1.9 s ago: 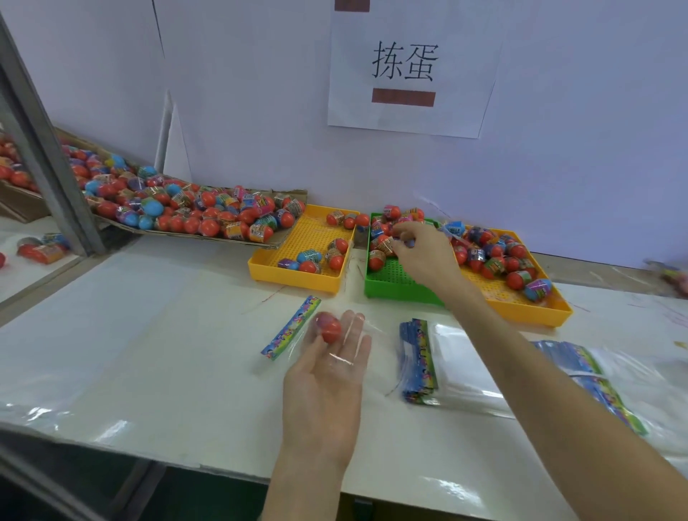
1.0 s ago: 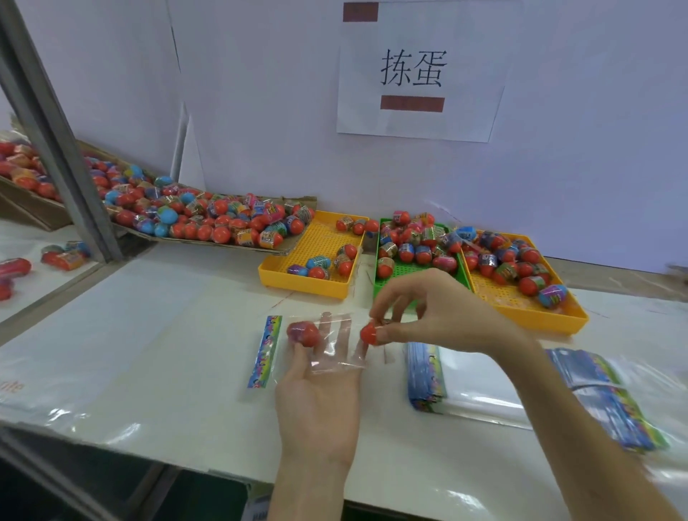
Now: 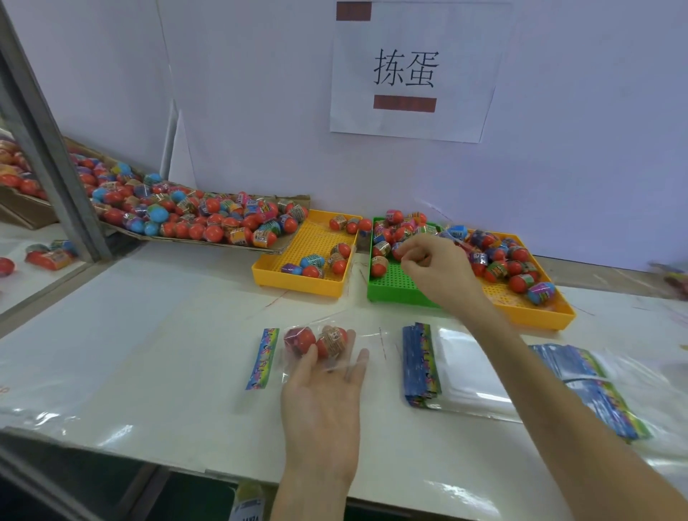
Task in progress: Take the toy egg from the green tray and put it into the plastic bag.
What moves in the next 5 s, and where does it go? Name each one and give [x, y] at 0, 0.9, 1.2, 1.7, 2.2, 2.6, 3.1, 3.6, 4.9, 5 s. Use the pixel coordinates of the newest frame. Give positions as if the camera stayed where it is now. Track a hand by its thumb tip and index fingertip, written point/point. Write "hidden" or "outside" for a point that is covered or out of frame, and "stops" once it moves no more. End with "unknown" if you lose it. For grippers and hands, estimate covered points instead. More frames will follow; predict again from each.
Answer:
clear plastic bag with colorful header: [313, 353] [304, 353] [305, 354] [300, 351] [295, 344] [302, 343] [298, 347] [300, 352] [305, 320] [331, 309]
red toy egg with purple wrapper: [300, 341] [297, 340] [296, 340] [287, 335] [281, 329] [287, 328] [282, 331] [283, 334] [278, 324] [306, 315]
red toy egg with brown-green wrapper: [332, 342] [330, 341] [329, 336] [322, 333] [316, 324] [322, 325] [320, 332] [316, 329] [307, 301] [335, 290]
red toy egg with orange wrapper: [378, 266] [357, 355] [332, 363] [302, 354] [287, 350] [295, 350] [292, 352] [290, 353] [301, 334] [332, 321]
red toy egg with pink wrapper: [439, 262] [439, 262] [439, 262] [439, 262] [439, 262] [436, 262] [376, 302] [338, 341] [332, 301] [361, 281]
left hand: [317, 346]/[327, 325] [308, 341]/[323, 329] [318, 341]/[332, 323] [320, 342]/[333, 324] [303, 335]/[322, 311] [318, 343]/[324, 321] [308, 344]/[320, 321] [324, 341]/[333, 313] [320, 332]/[314, 304] [304, 333]/[314, 301]
right hand: [406, 260]/[395, 250] [361, 361]/[359, 341] [344, 357]/[353, 344] [359, 357]/[323, 349] [361, 324]/[339, 319] [435, 272]/[436, 255] [380, 316]/[380, 289] [355, 335]/[337, 323] [354, 307]/[356, 313] [375, 287]/[380, 294]

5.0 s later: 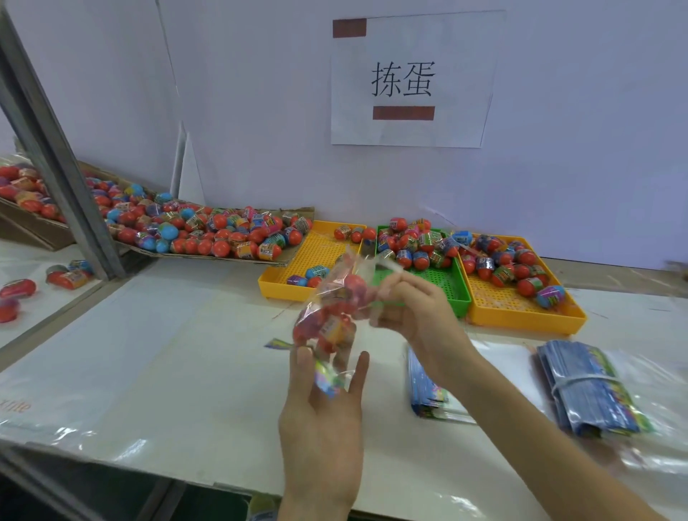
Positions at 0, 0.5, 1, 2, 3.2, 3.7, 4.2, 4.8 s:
clear plastic bag with colorful header: [333, 320] [366, 345] [366, 362] [355, 374] [371, 420] [374, 424] [378, 427] [333, 408]
red toy egg with purple wrapper: [308, 327] [369, 378] [362, 386] [347, 398] [361, 438] [364, 443] [367, 446] [320, 430]
red toy egg with brown-green wrapper: [337, 301] [348, 343] [341, 354] [331, 369] [357, 394] hidden hidden [309, 390]
red toy egg with orange wrapper: [334, 332] [389, 354] [385, 366] [376, 386] [388, 424] [392, 427] [396, 429] [349, 406]
red toy egg with pink wrapper: [359, 292] [372, 324] [367, 333] [358, 352] hidden hidden hidden [333, 364]
thin clear adhesive backing strip: hidden hidden hidden hidden hidden hidden [351, 359] [404, 277]
left hand: [306, 345]/[317, 312] [370, 353]/[352, 322] [348, 344]/[337, 322] [304, 348]/[314, 336] [333, 350]/[350, 337] [343, 354]/[358, 354] [345, 358]/[362, 360] [258, 359]/[278, 355]
right hand: [377, 296]/[381, 303] [371, 304]/[372, 303] [343, 325]/[360, 320] [355, 330]/[360, 316] [338, 342]/[335, 339] [346, 344]/[345, 353] [357, 345]/[359, 343] [430, 264]/[428, 268]

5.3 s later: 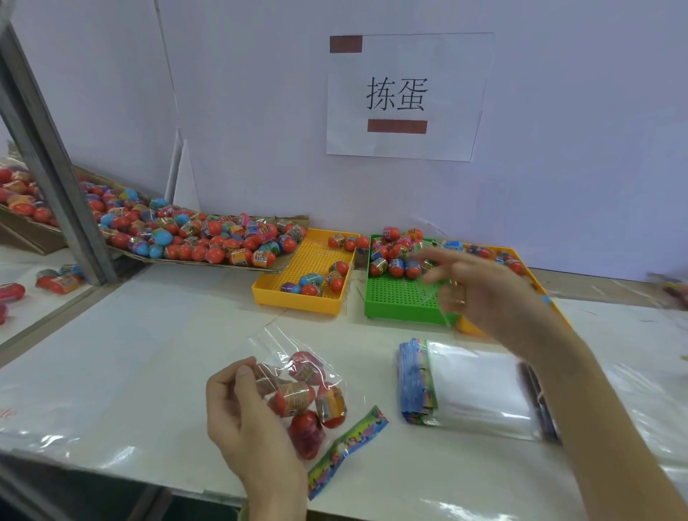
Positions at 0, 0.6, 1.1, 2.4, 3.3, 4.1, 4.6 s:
clear plastic bag with colorful header: [311, 403] [318, 402] [329, 408] [348, 374] [335, 378] [339, 385] [350, 379]
red toy egg with purple wrapper: [305, 434] [310, 432] [315, 434] [340, 395] [322, 398] [325, 403] [339, 402]
red toy egg with brown-green wrapper: [290, 399] [299, 397] [317, 398] [330, 364] [320, 362] [324, 365] [332, 363]
red toy egg with orange wrapper: [330, 406] [338, 406] [343, 409] [364, 375] [349, 377] [353, 383] [365, 378]
red toy egg with pink wrapper: [306, 368] [316, 367] [329, 369] [345, 341] [337, 341] [342, 344] [348, 340]
left hand: [237, 372]/[254, 364] [248, 364]/[267, 355] [282, 348]/[295, 351] [308, 354]/[311, 350] [279, 351]/[283, 354] [286, 352]/[295, 343] [300, 357]/[316, 342]
right hand: [431, 280]/[414, 262] [393, 286]/[381, 286] [331, 346]/[331, 350] [351, 320]/[353, 324] [350, 328]/[352, 333] [347, 327]/[341, 329] [355, 321]/[343, 317]

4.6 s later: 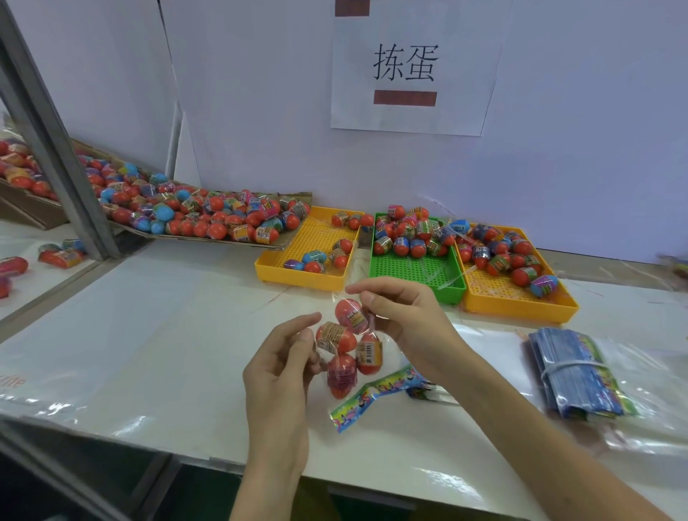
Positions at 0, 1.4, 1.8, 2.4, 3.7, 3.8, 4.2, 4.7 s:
clear plastic bag with colorful header: [354, 353] [339, 377] [333, 381] [323, 385] [337, 349] [339, 348] [340, 342] [353, 347]
red toy egg with purple wrapper: [342, 376] [321, 395] [314, 397] [306, 401] hidden hidden hidden [371, 353]
red toy egg with brown-green wrapper: [335, 338] [325, 354] [319, 359] [312, 363] hidden hidden hidden hidden
red toy egg with orange wrapper: [369, 353] [358, 376] [352, 378] [343, 385] hidden hidden hidden hidden
red toy egg with pink wrapper: [351, 316] [349, 333] [344, 335] [331, 336] [321, 335] [322, 334] [319, 326] [313, 325]
left hand: [303, 332]/[319, 317] [284, 338]/[300, 325] [294, 350]/[295, 363] [281, 352]/[279, 376] [329, 344]/[318, 327] [325, 345]/[314, 318] [324, 343]/[288, 309] [328, 330]/[310, 303]
right hand: [360, 297]/[347, 293] [357, 314]/[342, 318] [359, 324]/[367, 341] [349, 335]/[343, 352] [320, 339]/[303, 318] [323, 332]/[306, 319] [327, 329]/[310, 312] [330, 302]/[313, 321]

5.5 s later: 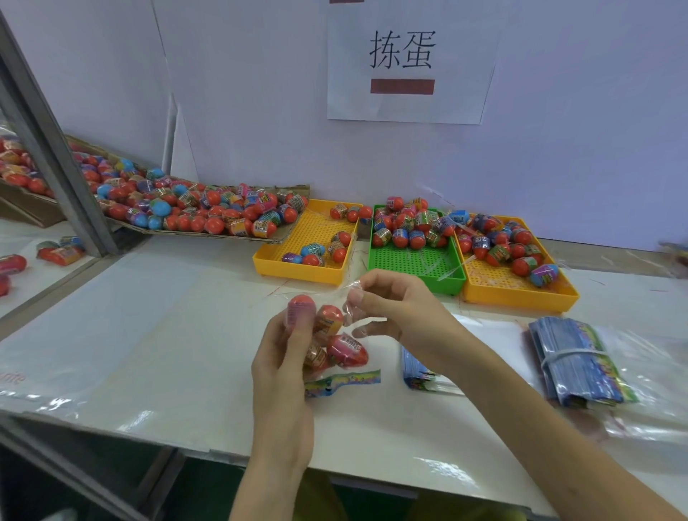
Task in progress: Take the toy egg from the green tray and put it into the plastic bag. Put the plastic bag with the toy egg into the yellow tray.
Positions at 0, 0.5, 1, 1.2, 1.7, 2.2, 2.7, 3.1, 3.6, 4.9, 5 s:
clear plastic bag with colorful header: [330, 342] [334, 335] [348, 334] [392, 284] outside hidden hidden hidden hidden hidden hidden
red toy egg with purple wrapper: [346, 350] [357, 341] [368, 351] [411, 302] hidden hidden hidden hidden hidden hidden hidden
red toy egg with brown-green wrapper: [314, 357] [326, 354] [334, 358] [372, 296] hidden hidden hidden hidden hidden hidden hidden
red toy egg with orange wrapper: [328, 323] [338, 316] [351, 324] [398, 272] hidden hidden hidden hidden hidden hidden hidden
red toy egg with pink wrapper: [300, 313] [308, 312] [321, 312] [374, 254] hidden hidden hidden hidden hidden hidden hidden
clear plastic bag with colorful header: hidden hidden hidden hidden hidden [470, 354] [447, 314] [446, 284] [449, 262] [348, 304] [341, 305]
left hand: [306, 312]/[312, 303] [319, 327]/[308, 302] [327, 327]/[310, 298] [283, 319]/[296, 312] [288, 329]/[301, 328] [287, 334]/[308, 327] [293, 335]/[310, 327] [348, 339]/[365, 313] [442, 376]/[438, 331] [353, 338]/[359, 343] [350, 329]/[353, 345]
right hand: [348, 296]/[351, 300] [357, 291]/[360, 286] [347, 310]/[339, 290] [400, 257]/[391, 252] [579, 213]/[563, 206] [435, 317]/[432, 302] [438, 282]/[434, 289] [445, 268]/[434, 267] [460, 244]/[454, 249] [369, 298]/[357, 279] [369, 314]/[357, 276]

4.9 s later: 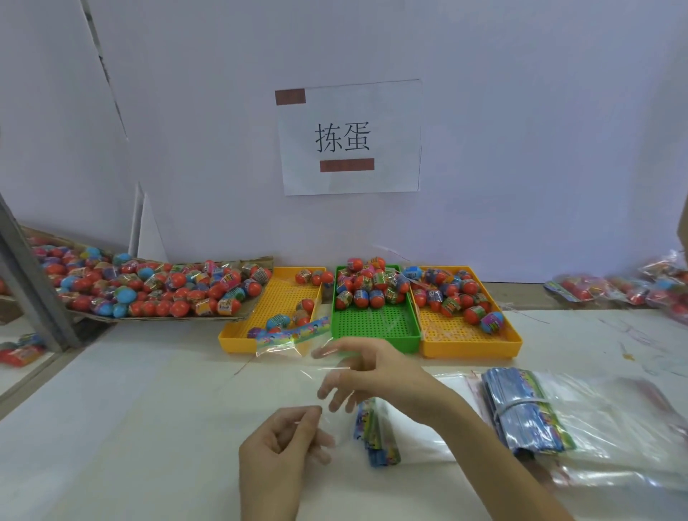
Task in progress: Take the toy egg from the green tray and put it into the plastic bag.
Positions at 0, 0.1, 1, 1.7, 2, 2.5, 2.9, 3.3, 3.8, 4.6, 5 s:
clear plastic bag with colorful header: [306, 381] [300, 383] [271, 393] [275, 399] [272, 421] [268, 440] [262, 434] [266, 427] [265, 431] stops
clear plastic bag with colorful header: hidden hidden hidden [383, 359] [370, 335] stops
banded bundle of plastic bags: [575, 419] [575, 419] [575, 419] [575, 419] [575, 419] [575, 419] [575, 419] [575, 419] [583, 428] [520, 402] [513, 394]
left hand: [316, 414]/[321, 419] [312, 406]/[316, 422] [295, 387]/[284, 399] [264, 383]/[283, 381] [250, 389]/[289, 384] [242, 406]/[270, 390] [258, 410]/[271, 385] [247, 414]/[270, 386] [249, 414]/[277, 389] [248, 414]/[276, 390] [248, 414]/[270, 386]
right hand: [324, 375]/[313, 356] [327, 390]/[314, 352] [316, 421]/[306, 325] [311, 394]/[308, 394] [306, 397]/[299, 399] [330, 392]/[305, 382] [400, 322]/[396, 294] [473, 317]/[476, 336] [501, 336]/[532, 375] [454, 338]/[472, 363] [479, 316]/[470, 305]

